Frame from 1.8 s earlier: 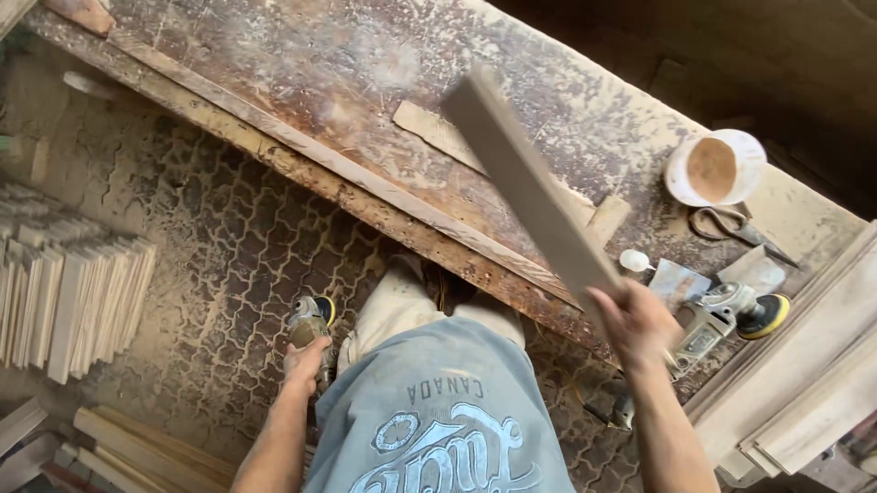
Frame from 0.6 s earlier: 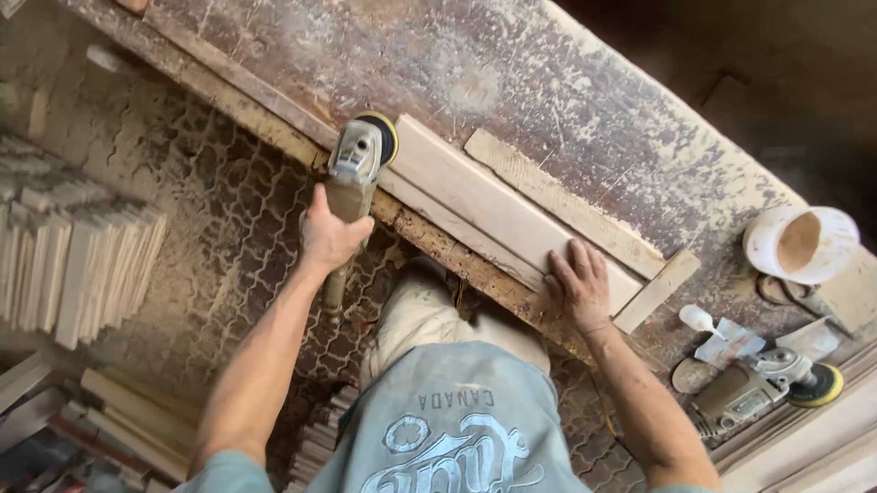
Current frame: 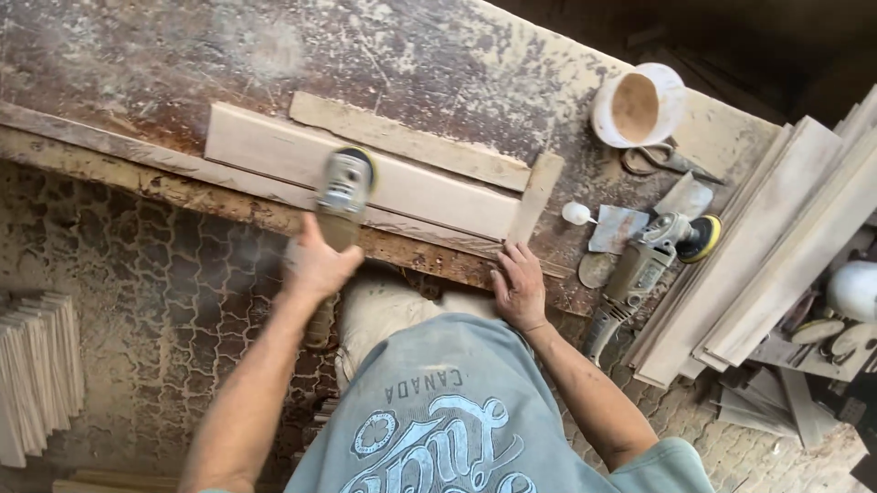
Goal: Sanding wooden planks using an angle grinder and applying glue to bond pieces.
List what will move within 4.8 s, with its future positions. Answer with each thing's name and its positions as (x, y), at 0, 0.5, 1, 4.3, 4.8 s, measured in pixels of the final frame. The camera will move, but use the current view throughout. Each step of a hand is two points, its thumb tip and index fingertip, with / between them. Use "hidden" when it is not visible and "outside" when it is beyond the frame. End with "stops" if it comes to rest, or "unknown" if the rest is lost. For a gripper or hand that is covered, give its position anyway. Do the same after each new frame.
olive angle grinder with red cord: (341, 212) (441, 236) (274, 206) (234, 324) (254, 363)
pale wooden plank: (802, 246) (802, 246) (802, 246) (869, 217) (482, 146)
left hand: (358, 251)/(318, 217) (432, 279)/(414, 247) (307, 242)/(252, 213) (266, 329)/(252, 333) (283, 361)/(255, 371)
right hand: (490, 271)/(496, 253) (516, 242)/(526, 224) (514, 212)/(518, 205) (780, 335)/(835, 334) (585, 328)/(611, 275)

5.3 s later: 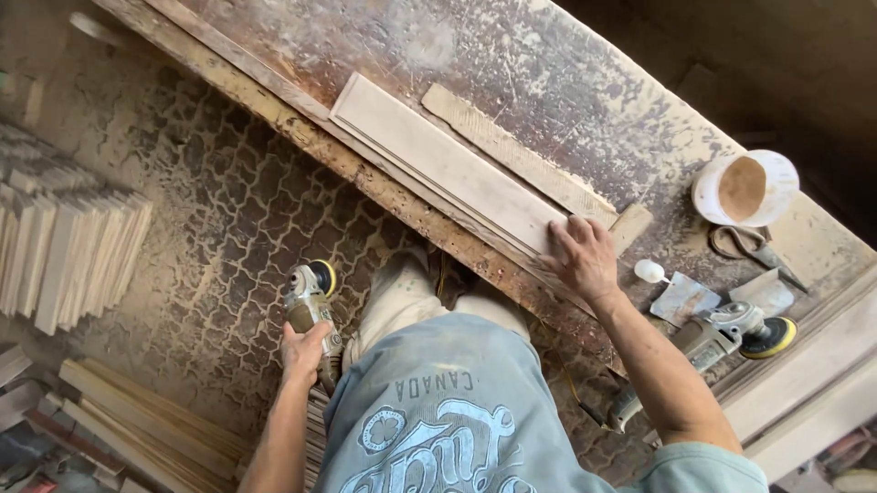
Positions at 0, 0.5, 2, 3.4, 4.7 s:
olive angle grinder with red cord: (310, 310) (312, 211) (367, 161) (507, 252) (443, 217)
pale wooden plank: (452, 167) (466, 184) (473, 185) (455, 166) (463, 171)
left hand: (333, 322)/(304, 319) (337, 240)/(309, 220) (385, 195)/(350, 161) (486, 285)/(478, 247) (434, 259)/(417, 228)
right hand: (541, 259)/(551, 222) (564, 271)/(569, 243) (585, 252)/(602, 241) (587, 238)/(598, 236) (575, 224)/(580, 220)

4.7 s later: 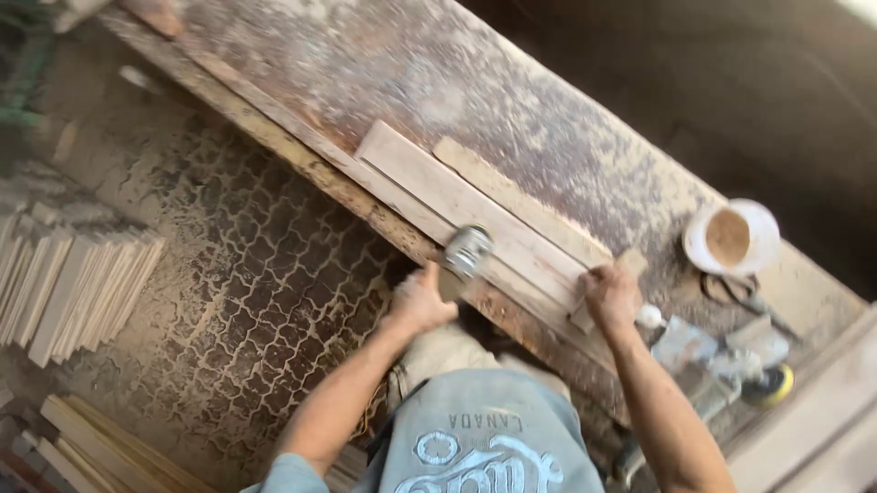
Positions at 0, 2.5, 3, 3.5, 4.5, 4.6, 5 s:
olive angle grinder with red cord: (460, 266) hidden hidden (322, 319) (272, 317) (259, 303) (192, 242)
pinkish wooden plank: (809, 411) (809, 411) (809, 411) outside (449, 142) (449, 151) (449, 166)
right hand: (583, 277)/(587, 274) (377, 194)/(385, 182) (726, 427)/(805, 462) (734, 455)/(814, 464) (534, 252)/(533, 222) (537, 252)/(534, 222) (534, 261)/(525, 226)

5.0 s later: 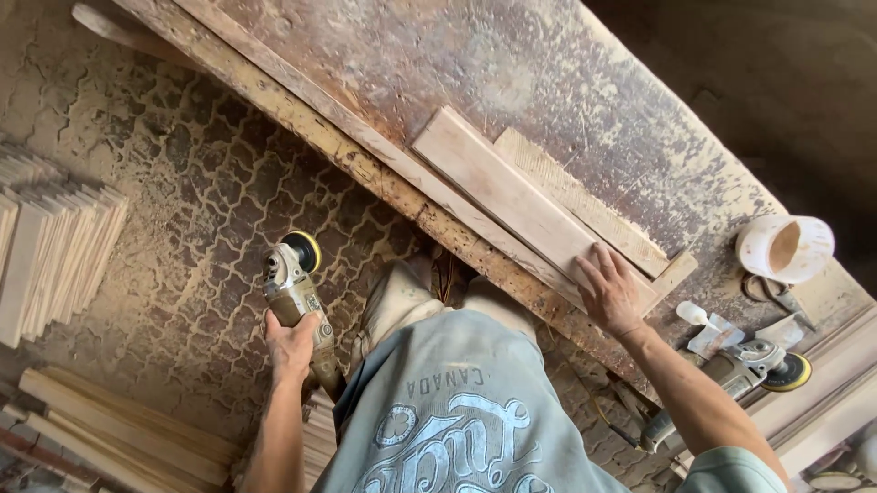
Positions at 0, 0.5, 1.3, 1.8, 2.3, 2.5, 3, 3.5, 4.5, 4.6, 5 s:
olive angle grinder with red cord: (295, 299) (197, 273) (82, 236) (252, 173) (299, 76) (310, 30) (306, 94) stops
small white glue bottle: (692, 314) (692, 314) (692, 314) (692, 314) (692, 314) (692, 314) (692, 314) (632, 352) (696, 431) (690, 425) (665, 404)
left hand: (328, 307)/(284, 299) (244, 278)/(189, 252) (114, 255)/(27, 208) (227, 171)/(261, 134) (309, 110)/(292, 67) (323, 73)/(282, 26) (409, 218)/(390, 206) (630, 370)/(616, 326) (673, 431)/(652, 416) (671, 429)/(643, 415) (669, 432)/(633, 421)
right hand: (578, 286)/(577, 258) (549, 269)/(540, 235) (254, 305)/(254, 276) (305, 296)/(312, 227) (504, 332)/(521, 324) (505, 336)/(516, 329) (656, 323)/(689, 335) (607, 356)/(627, 338) (695, 437)/(675, 430) (690, 437)/(675, 427) (680, 440)/(685, 441)

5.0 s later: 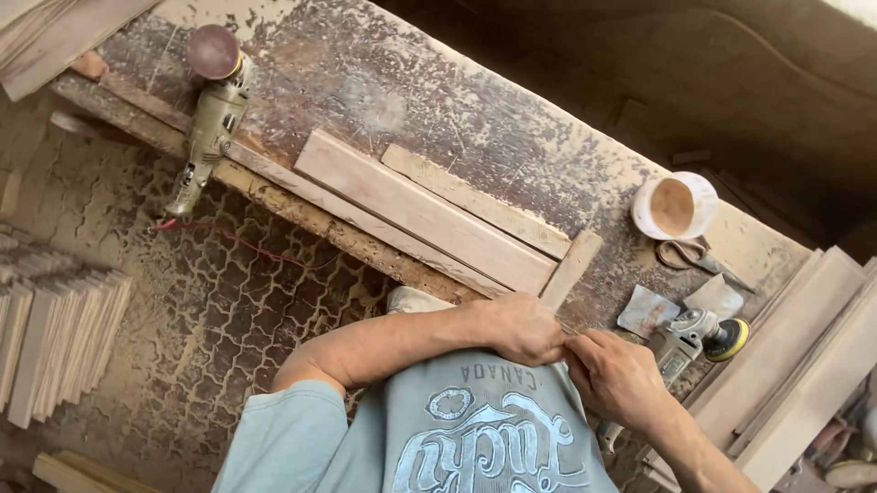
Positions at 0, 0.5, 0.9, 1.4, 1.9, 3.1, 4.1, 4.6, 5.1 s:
small white glue bottle: (533, 318) (509, 303) (492, 293) (420, 287) (334, 241) (366, 198) (318, 162) (316, 143) (336, 209)
left hand: (562, 354)/(531, 352) (516, 322)/(485, 323) (494, 314)/(504, 295) (439, 295)/(426, 287) (356, 246)/(346, 249) (379, 206)/(368, 219) (329, 166)/(328, 179) (327, 155)/(328, 159) (351, 220)/(342, 225)
right hand: (565, 356)/(575, 357) (684, 341)/(679, 326) (682, 246)/(690, 245) (705, 194)/(704, 191) (398, 188)/(399, 189) (441, 251)/(474, 205) (446, 248)/(477, 200) (443, 255)/(463, 203) (663, 176)/(668, 174)

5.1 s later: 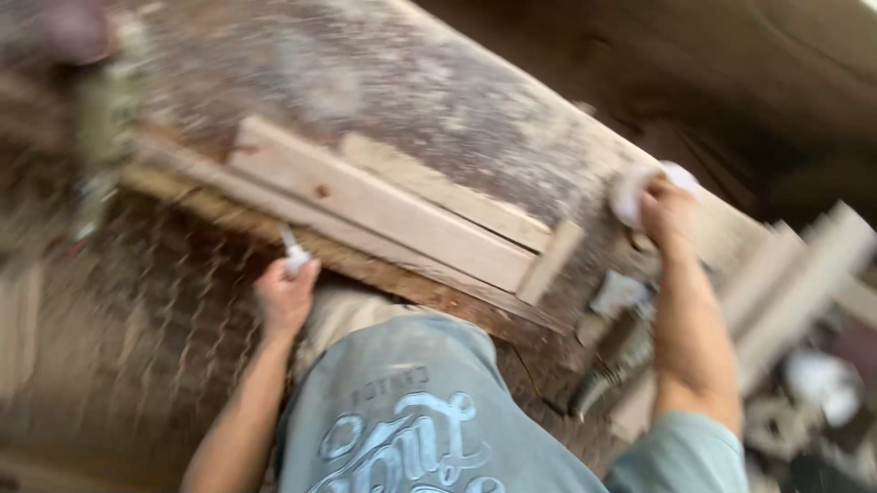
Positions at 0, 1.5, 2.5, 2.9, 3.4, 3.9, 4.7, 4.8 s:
small white glue bottle: (296, 257) (200, 230) (229, 196) (240, 177) (253, 181) (254, 178) (211, 198) (220, 213)
left hand: (315, 265)/(304, 271) (213, 226)/(215, 236) (235, 196)/(241, 207) (243, 173)/(247, 189) (257, 182)/(256, 195) (259, 177)/(258, 191) (227, 203)/(218, 208) (237, 216)/(231, 222)
right hand: (639, 193)/(643, 189) (246, 203)/(257, 138) (284, 214)/(263, 154) (328, 221)/(320, 175) (370, 227)/(371, 176) (364, 217)/(375, 168) (254, 230)/(229, 186) (258, 226)/(247, 171)

